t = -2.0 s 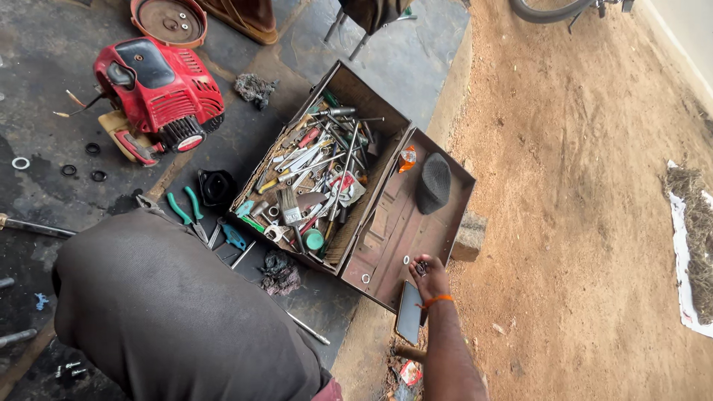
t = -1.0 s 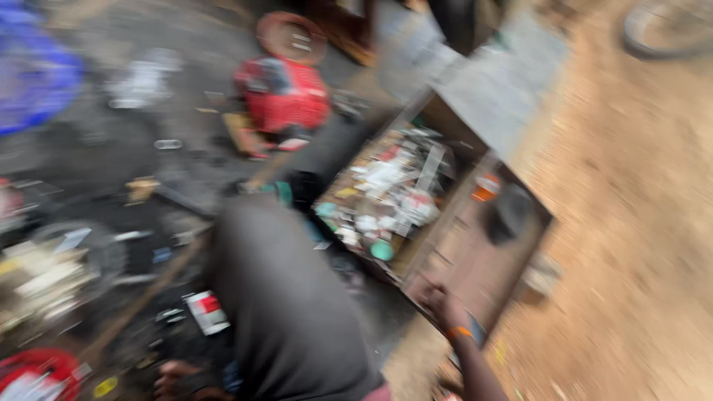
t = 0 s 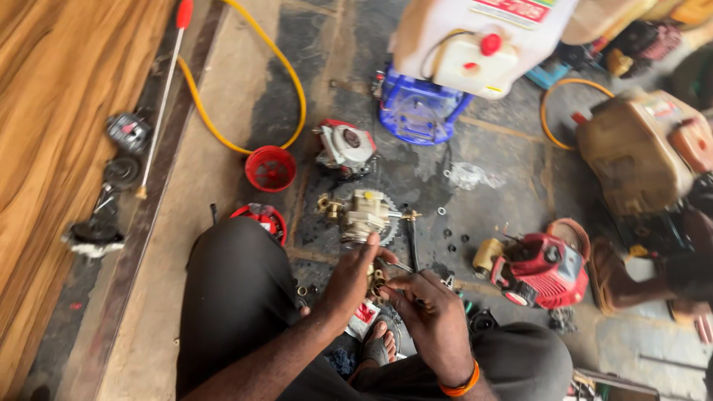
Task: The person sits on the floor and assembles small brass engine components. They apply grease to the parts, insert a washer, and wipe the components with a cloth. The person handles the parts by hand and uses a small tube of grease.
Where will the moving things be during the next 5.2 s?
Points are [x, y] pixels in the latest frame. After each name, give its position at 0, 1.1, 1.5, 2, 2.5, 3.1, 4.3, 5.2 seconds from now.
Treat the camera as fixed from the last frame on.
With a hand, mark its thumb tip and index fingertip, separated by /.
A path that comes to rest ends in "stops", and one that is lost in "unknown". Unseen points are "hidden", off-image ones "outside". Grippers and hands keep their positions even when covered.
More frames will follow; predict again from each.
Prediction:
brass pump cylinder housing: [373, 284] [374, 288] [375, 287] [374, 289] [377, 283] [378, 295] [381, 305] [378, 308]
left hand: [370, 236]/[391, 266] [372, 245]/[390, 267] [372, 245]/[391, 269] [379, 253]/[392, 269] [400, 289]/[404, 273] [385, 261]/[398, 271] [390, 269]/[399, 278] [397, 286]/[396, 296]
right hand: [387, 296]/[390, 282] [362, 328]/[374, 294] [366, 323]/[378, 297] [373, 313]/[379, 297] [389, 321]/[395, 300] [428, 288]/[415, 277] [404, 298]/[402, 289] [409, 296]/[409, 277]

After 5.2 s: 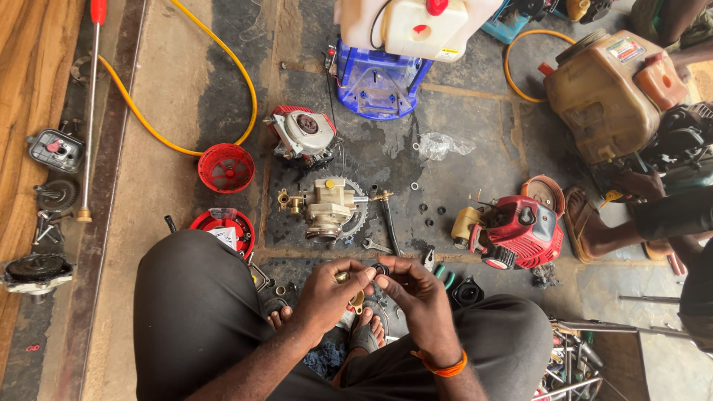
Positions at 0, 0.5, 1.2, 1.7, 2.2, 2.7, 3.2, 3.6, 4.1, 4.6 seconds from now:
brass pump cylinder housing: [353, 299] [348, 288] [343, 285] [347, 294] [346, 287] [352, 298] [347, 293] [345, 277] [329, 270] [200, 218]
black rubber seal ring: [379, 271] [363, 259] [363, 259] [360, 259] [367, 265] [371, 276] hidden hidden hidden hidden
left hand: [369, 274]/[371, 283] [359, 260]/[362, 272] [357, 262]/[360, 274] [357, 259]/[357, 271] [365, 269]/[359, 274] [367, 271]/[362, 279] [356, 262]/[360, 267] [367, 267]/[352, 236] [349, 258]/[342, 231] [187, 172]/[206, 175]
right hand: [382, 282]/[381, 262] [383, 288]/[387, 281] [348, 312]/[348, 293] [354, 302]/[361, 291] [353, 303]/[360, 295] [382, 279]/[378, 265] [356, 304]/[355, 290] [356, 300]/[355, 282] [353, 294]/[349, 284] [263, 294]/[269, 283]

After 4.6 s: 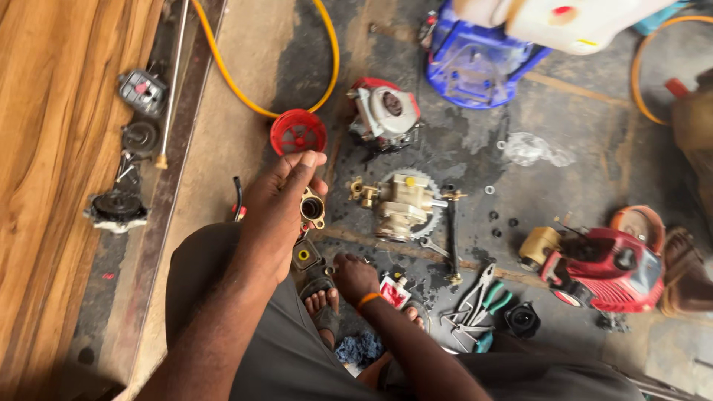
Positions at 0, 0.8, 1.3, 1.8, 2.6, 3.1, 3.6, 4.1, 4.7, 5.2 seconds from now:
brass pump cylinder housing: [312, 208] [280, 208] [381, 267] [446, 314] [442, 316] [442, 314] [443, 312] [448, 323] [448, 305] [443, 303]
thin metal ring: [329, 271] hidden hidden [442, 264] [438, 254] [437, 255] [437, 253] [439, 262] hidden hidden
left hand: [310, 159]/[324, 162] [275, 155]/[295, 158] [414, 245]/[405, 235] [479, 293]/[474, 301] [464, 283]/[460, 299] [468, 283]/[454, 296] [467, 283]/[460, 301] [476, 298]/[464, 313] [467, 280]/[458, 284] [468, 297]/[462, 281]
right hand: [332, 274]/[338, 264] [325, 262]/[331, 252] [380, 293]/[382, 286] [523, 322]/[521, 308] [448, 325]/[456, 315] [455, 331]/[468, 320] [489, 314]/[487, 299] [488, 316]/[475, 304] [454, 334]/[462, 316] [461, 328]/[509, 291]

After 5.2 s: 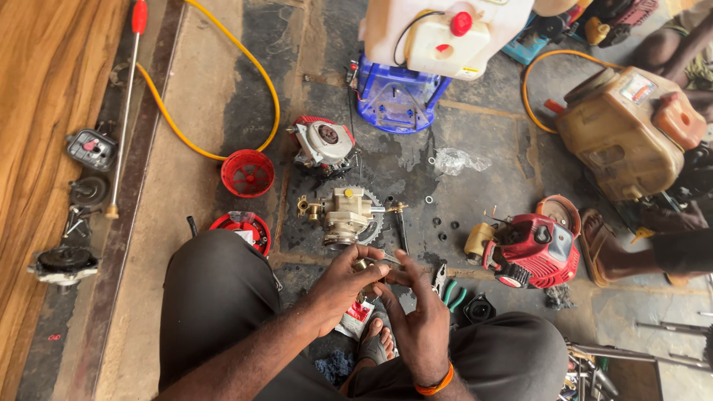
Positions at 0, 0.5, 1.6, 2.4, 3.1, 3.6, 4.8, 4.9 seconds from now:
brass pump cylinder housing: [365, 278] [373, 286] [377, 279] [106, 150] [60, 126] [108, 129] [115, 305] [145, 306]
left hand: [382, 267]/[380, 258] [386, 271]/[387, 258] [395, 298]/[384, 219] [106, 125]/[129, 122] [30, 97]/[85, 107] [78, 100]/[133, 112] [120, 286]/[129, 288] [133, 291]/[149, 293]
right hand: [378, 290]/[407, 249] [388, 278]/[364, 279] [381, 321]/[363, 271] [256, 309]/[265, 281] [245, 281]/[260, 241] [219, 238]/[219, 222] [312, 302]/[318, 286] [321, 307]/[328, 290]

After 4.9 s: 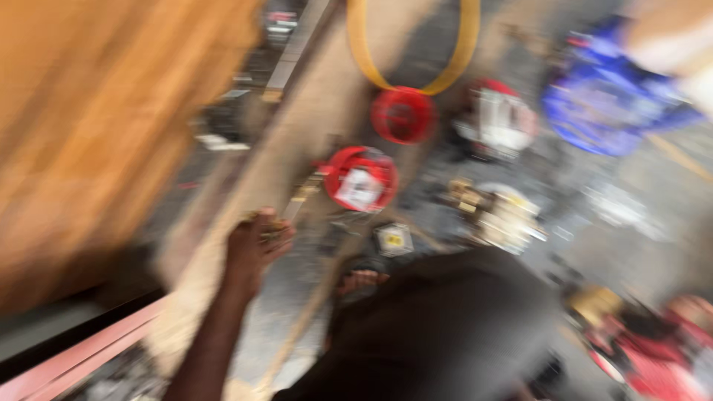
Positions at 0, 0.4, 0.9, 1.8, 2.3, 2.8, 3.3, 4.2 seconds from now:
brass pump cylinder housing: [267, 228] [218, 179] [436, 221] [533, 198] [539, 205] [441, 173] [518, 210] [536, 131]
red and white grease sachet: [411, 310] [411, 310] [411, 310] [380, 282] [375, 287] [375, 287] [375, 287] [387, 296]
blue cloth rag: [353, 344] [353, 344] [353, 344] [353, 344] [425, 282] outside outside hidden
left hand: [264, 211]/[272, 215] [218, 171]/[227, 156] [459, 244]/[457, 194] [560, 184]/[538, 185] [569, 179]/[548, 184] [464, 174]/[466, 165] [557, 197]/[533, 195] [555, 95]/[544, 119]
right hand: [391, 293]/[403, 279] [395, 311]/[415, 295] [387, 317]/[416, 302] [379, 325]/[393, 304] [429, 302]/[441, 277] outside outside [382, 317]/[391, 311]

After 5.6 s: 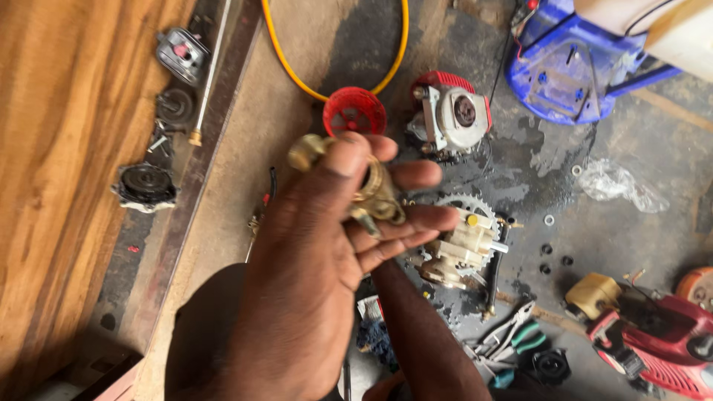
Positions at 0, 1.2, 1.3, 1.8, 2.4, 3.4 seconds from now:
brass pump cylinder housing: [365, 187] [543, 307] [560, 325] [476, 323] [470, 356] [449, 317]
blue cloth rag: [377, 340] [358, 386] [357, 386] outside stops
left hand: [338, 155]/[386, 160] [584, 281]/[550, 269] [614, 313]/[569, 277] [497, 319]/[491, 287] [485, 344]/[481, 302] [448, 296]/[454, 275]
right hand: [404, 227]/[397, 167] [370, 385]/[365, 373] [365, 389]/[359, 375] [392, 356]/[389, 341] [350, 301]/[379, 276] [359, 306]/[381, 271]

